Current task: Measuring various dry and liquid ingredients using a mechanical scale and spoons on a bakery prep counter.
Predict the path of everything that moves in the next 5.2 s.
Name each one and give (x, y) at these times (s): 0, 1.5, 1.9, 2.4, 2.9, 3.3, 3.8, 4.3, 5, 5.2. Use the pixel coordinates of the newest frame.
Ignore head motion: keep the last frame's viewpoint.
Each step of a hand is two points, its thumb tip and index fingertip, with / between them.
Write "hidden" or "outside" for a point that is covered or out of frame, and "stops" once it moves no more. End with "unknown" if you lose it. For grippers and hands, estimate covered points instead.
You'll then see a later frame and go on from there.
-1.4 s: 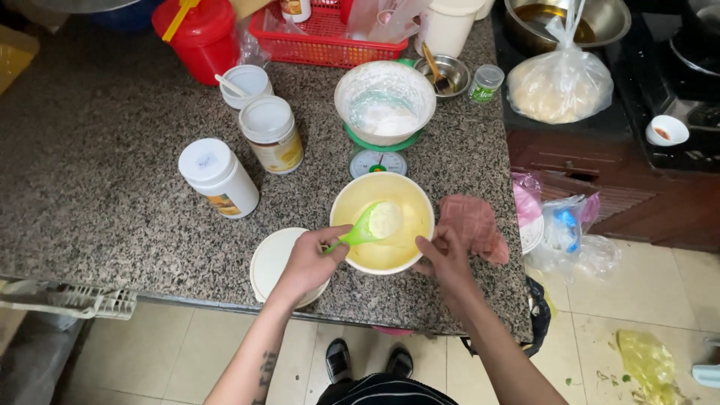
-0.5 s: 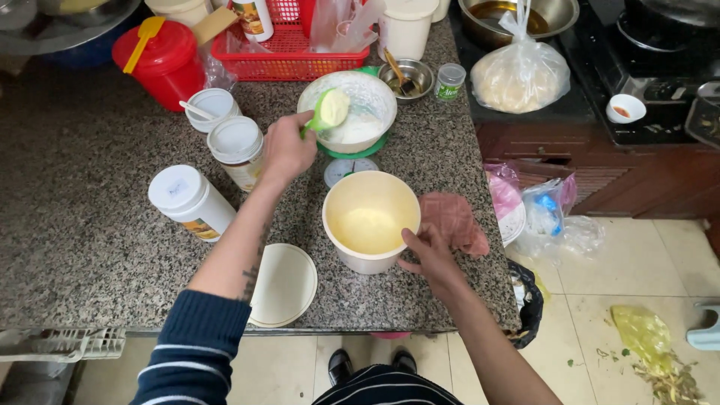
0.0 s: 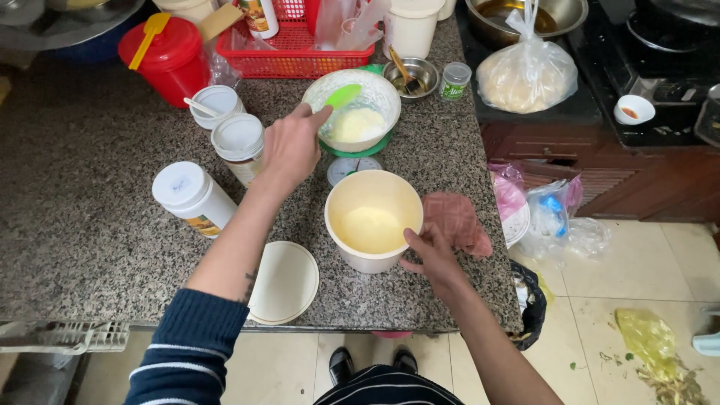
green plastic scoop: (341, 98) (354, 220) (356, 203) (345, 131) (332, 99) (327, 102) (326, 105) (359, 233) stops
cream plastic tub: (374, 219) (364, 223) (371, 216) (371, 216) (371, 215) (370, 214) (371, 217) (366, 228) (351, 235) (360, 244)
round cream tub lid: (280, 282) (280, 282) (280, 282) (280, 282) (280, 282) (280, 282) (280, 282) (280, 282) (268, 254) (328, 220)
left hand: (308, 130)/(330, 109) (319, 244)/(329, 222) (318, 227)/(327, 206) (305, 165)/(310, 141) (306, 127)/(311, 105) (309, 128)/(313, 107) (295, 135)/(297, 122) (332, 214)/(336, 195) (252, 259)/(228, 239) (318, 259)/(326, 243)
right hand: (405, 225)/(413, 238) (397, 237)/(408, 242) (403, 220)/(412, 229) (403, 220)/(412, 229) (404, 219)/(412, 227) (403, 217)/(412, 226) (403, 221)/(412, 229) (397, 244)/(405, 248) (385, 243)/(391, 251) (412, 216)/(404, 238)

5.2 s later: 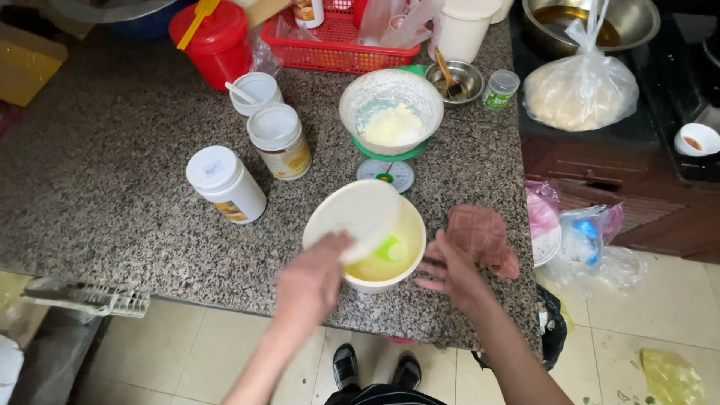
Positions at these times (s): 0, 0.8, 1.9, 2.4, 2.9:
cream plastic tub: (385, 250) (385, 250) (542, 169) outside outside
round cream tub lid: (352, 220) (376, 236) (557, 146) outside outside
white lidded jar with orange label: (226, 185) (226, 185) (226, 185) (226, 185) (223, 199)
left hand: (337, 258)/(347, 243) (401, 242)/(372, 188) (308, 204)/(304, 181) unknown
right hand: (438, 227)/(427, 247) (394, 192)/(402, 211) (624, 148)/(632, 164) outside outside

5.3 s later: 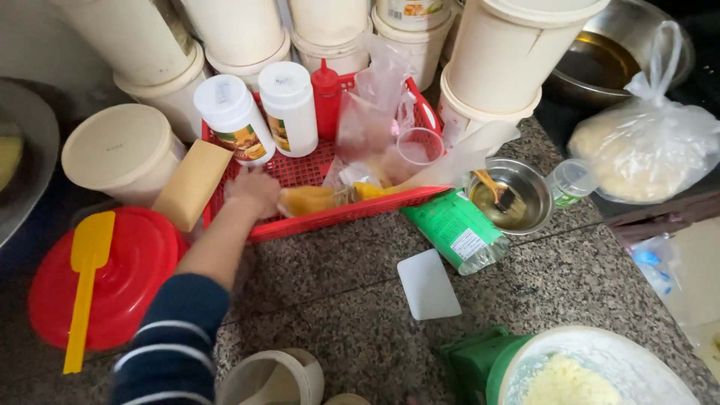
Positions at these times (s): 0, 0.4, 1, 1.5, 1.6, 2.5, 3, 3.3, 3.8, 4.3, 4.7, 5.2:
open jar with white spoon: (272, 380) (272, 380) (272, 380) (273, 389) (275, 383) (261, 168) (247, 177) (251, 173) (251, 173) (251, 173) (251, 173) hidden
open jar with yellow label: (347, 401) (347, 401) (347, 401) outside outside (328, 117) (316, 149) (311, 152) (311, 152) (311, 152) (311, 152) hidden
clear bag of orange powder: (304, 199) (333, 149) (368, 157) (368, 157) (368, 157) (368, 157) (368, 157) (368, 157) (368, 157) (368, 157) (368, 157) hidden
white bowl of powder: (596, 373) (596, 373) (596, 373) (596, 373) (596, 373) (596, 373) (596, 373) (596, 373) (596, 373) (573, 377) outside outside
left hand: (269, 204)/(267, 194) (338, 107)/(333, 104) (344, 135)/(332, 65) (251, 381)/(242, 344) (237, 383)/(249, 345) (237, 167)/(228, 160) (209, 167)/(192, 161) (225, 247)/(199, 217) outside outside outside outside

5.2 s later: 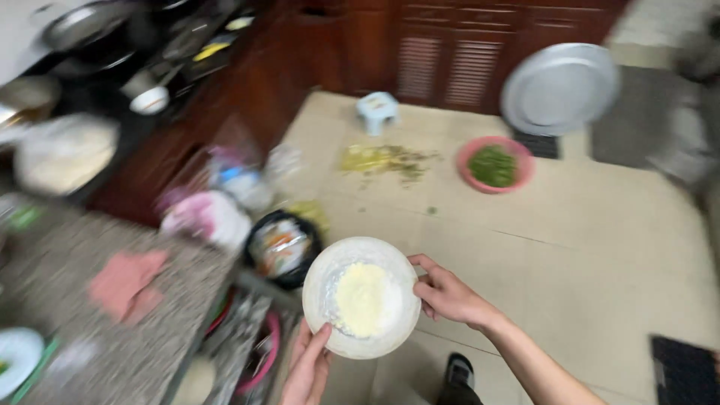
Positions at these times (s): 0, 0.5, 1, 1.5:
white bowl of powder: (361, 297) (524, 236) (609, 144) (685, 60)
left hand: (328, 327)/(323, 302) (537, 221)/(524, 206) (639, 102)/(634, 94) outside
right hand: (417, 288)/(399, 271) (688, 239)/(676, 236) outside outside

